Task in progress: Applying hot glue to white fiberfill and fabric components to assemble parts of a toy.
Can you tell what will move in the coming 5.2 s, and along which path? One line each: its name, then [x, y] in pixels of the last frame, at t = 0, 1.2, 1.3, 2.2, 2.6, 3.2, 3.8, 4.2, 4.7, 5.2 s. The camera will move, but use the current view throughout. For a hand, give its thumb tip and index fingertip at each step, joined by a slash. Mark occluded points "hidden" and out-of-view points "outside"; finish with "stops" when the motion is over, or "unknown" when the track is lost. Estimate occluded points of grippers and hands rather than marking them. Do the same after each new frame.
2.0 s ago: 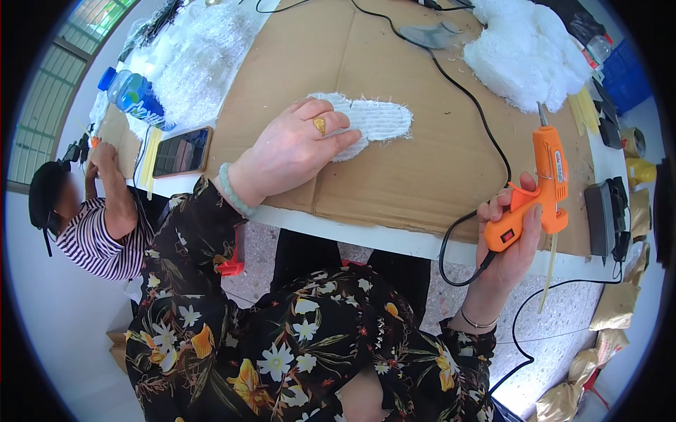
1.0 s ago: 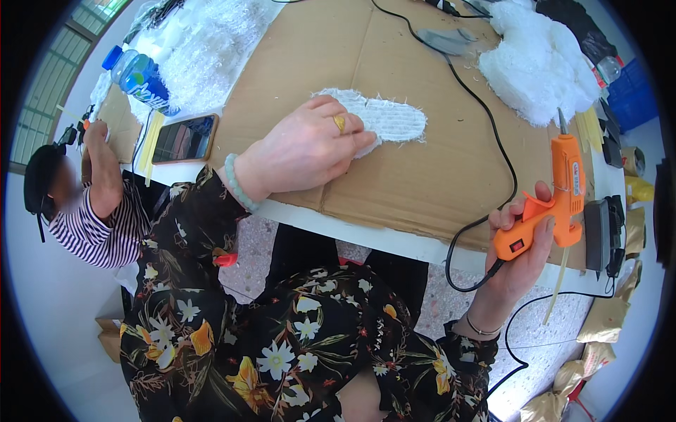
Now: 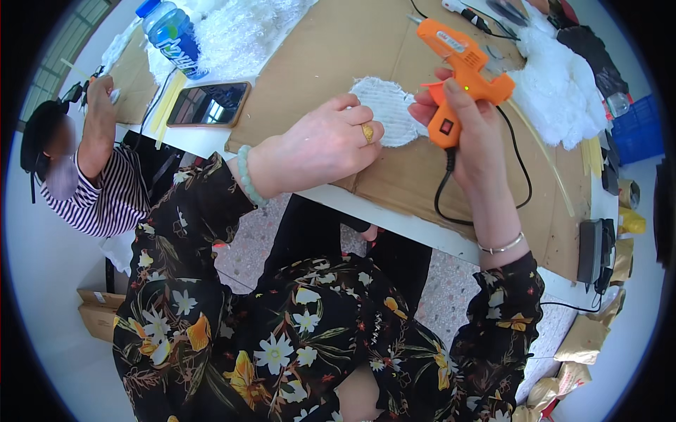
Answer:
orange hot glue gun: [465, 76] [427, 100] [415, 101] [523, 75] [537, 60] [504, 35] [497, 52] [498, 55] [462, 49] [410, 57]
left hand: [359, 155]/[367, 146] [241, 240]/[247, 241] [241, 226]/[252, 224] [353, 139]/[374, 111] [403, 121]/[420, 106] [401, 70]/[418, 61] [397, 61]/[415, 54] [391, 52]/[401, 47] [361, 106]/[380, 86] [330, 103]/[334, 81]
right hand: [454, 81]/[440, 73] [416, 105]/[408, 94] [403, 110]/[396, 97] [522, 80]/[495, 57] [534, 69]/[513, 52] [507, 45]/[490, 38] [501, 64]/[480, 55] [505, 67]/[481, 58] [464, 63]/[452, 61] [407, 78]/[406, 70]

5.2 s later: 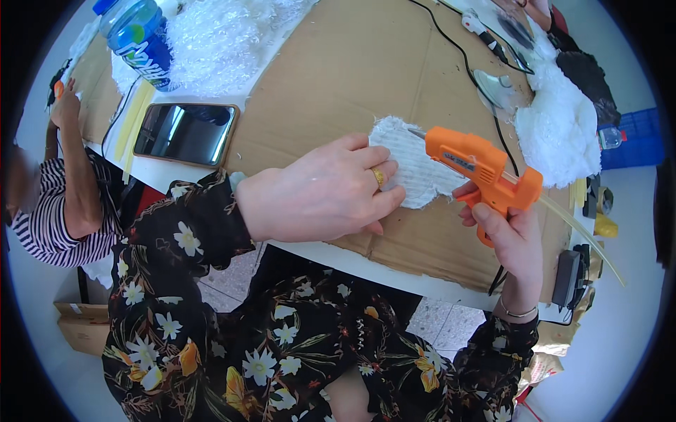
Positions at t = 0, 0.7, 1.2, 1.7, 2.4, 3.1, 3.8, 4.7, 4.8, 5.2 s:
orange hot glue gun: [482, 173] [447, 166] [437, 164] [447, 168] [456, 177] [464, 180] [461, 176] [444, 162] [443, 160] [451, 156]
left hand: [375, 221]/[385, 190] [349, 229]/[365, 197] [350, 225]/[345, 201] [352, 225]/[347, 201] unknown
right hand: [477, 209]/[470, 183] [445, 199]/[445, 190] [434, 196]/[439, 190] [444, 198]/[450, 192] [455, 209]/[461, 201] [463, 213]/[470, 206] [460, 210]/[468, 201] [444, 195]/[450, 180] [444, 195]/[451, 181] [453, 191]/[461, 181]

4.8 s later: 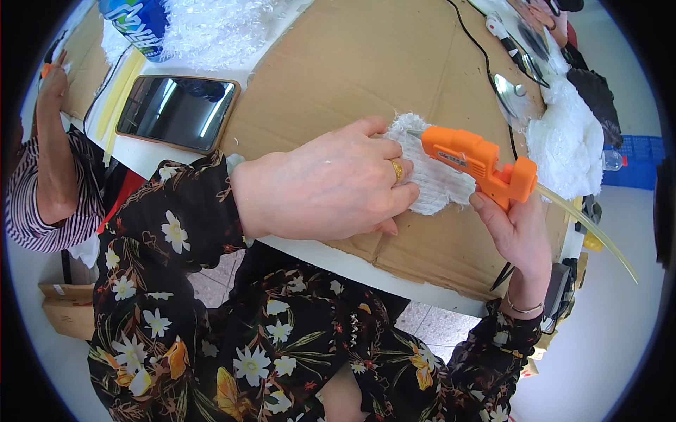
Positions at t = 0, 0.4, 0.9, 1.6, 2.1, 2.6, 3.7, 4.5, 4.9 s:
orange hot glue gun: [478, 164] [487, 160] [497, 166] [491, 168] [485, 176] [486, 179] [557, 172] stops
left hand: [388, 219]/[385, 192] [404, 220]/[402, 189] [402, 223]/[420, 184] [405, 224]/[397, 191] [394, 230]/[395, 196] [399, 226]/[393, 194] [488, 116]/[474, 110] [489, 150]/[490, 141] [495, 159]/[499, 141]
right hand: [476, 201]/[483, 186] [487, 198]/[493, 188] [498, 203]/[501, 190] [490, 206]/[491, 198] [485, 216]/[491, 205] [486, 218]/[492, 207] [563, 177]/[538, 158] [562, 173]/[540, 164] [560, 170]/[538, 158]

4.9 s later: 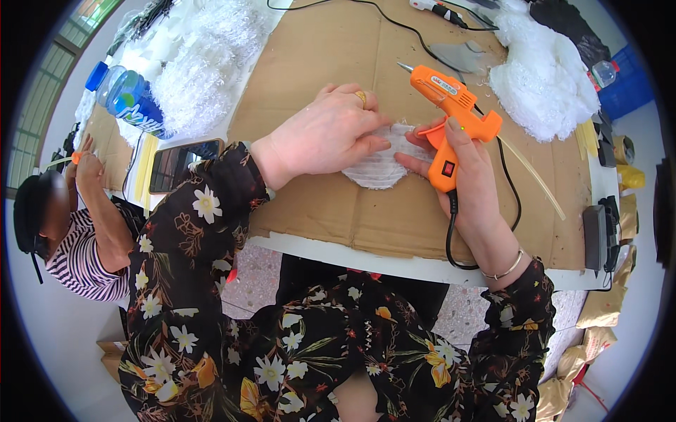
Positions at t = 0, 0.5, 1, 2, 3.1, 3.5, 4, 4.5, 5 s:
orange hot glue gun: [455, 118] [453, 116] [442, 115] [427, 119] [367, 160] [363, 166] [364, 162] [368, 174] [373, 179]
left hand: [380, 143]/[386, 123] [359, 114]/[364, 103] [313, 106]/[336, 97] [297, 127]/[323, 117] [279, 146]/[291, 142] [282, 148]/[287, 142] [283, 152]/[286, 141] [285, 156]/[291, 147] [291, 156]/[294, 151]
right hand: [458, 117]/[432, 118] [454, 117]/[430, 113] [443, 117]/[419, 115] [420, 143]/[408, 135] [361, 192]/[364, 179] [358, 196]/[364, 182] [357, 192]/[365, 179] [365, 205]/[372, 190] [371, 210]/[377, 195]

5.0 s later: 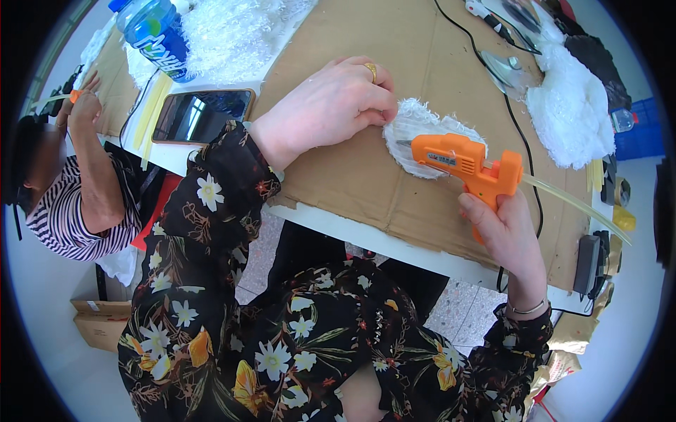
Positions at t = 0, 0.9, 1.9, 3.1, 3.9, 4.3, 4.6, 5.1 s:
orange hot glue gun: [470, 168] [481, 159] [500, 163] [495, 172] [501, 175] [499, 176] [494, 177] [500, 189]
left hand: [379, 116]/[385, 112] [415, 110]/[425, 96] [443, 93]/[446, 89] [424, 132]/[433, 131] [424, 131]/[438, 133] [426, 137]/[437, 132] [426, 150]/[436, 135] [424, 149]/[421, 133]
right hand: [466, 200]/[467, 185] [478, 190]/[479, 179] [498, 195]/[499, 183] [497, 205]/[497, 189] [502, 205]/[504, 184] [501, 209]/[502, 189] [496, 210]/[497, 191] [498, 218]/[502, 206]

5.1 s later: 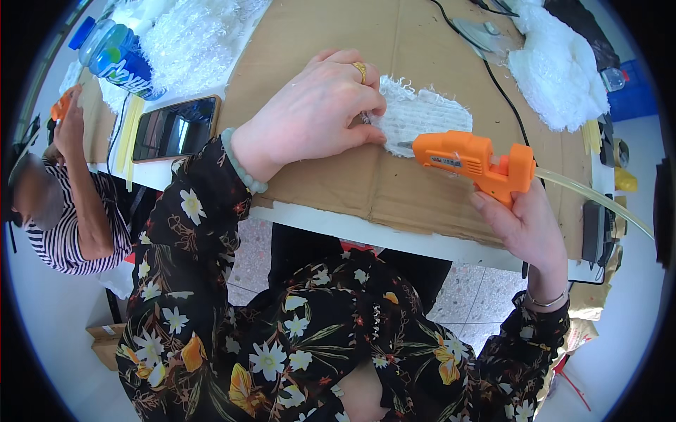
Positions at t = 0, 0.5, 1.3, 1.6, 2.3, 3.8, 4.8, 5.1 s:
orange hot glue gun: [476, 165] [464, 161] [471, 157] [469, 154] [489, 157] [504, 145] [497, 123] [494, 129]
left hand: [370, 133]/[362, 115] [367, 124]/[353, 116] [354, 201]/[368, 176] [363, 225]/[372, 174] [378, 202]/[382, 151] [422, 121]/[417, 116] [402, 109]/[397, 104] [414, 118]/[409, 112]
right hand: [478, 201]/[482, 185] [470, 200]/[474, 185] [479, 197]/[478, 173] [479, 193]/[479, 172] [495, 196]/[498, 179] [514, 182]/[515, 164] [506, 163]/[508, 146] [507, 167]/[505, 143]

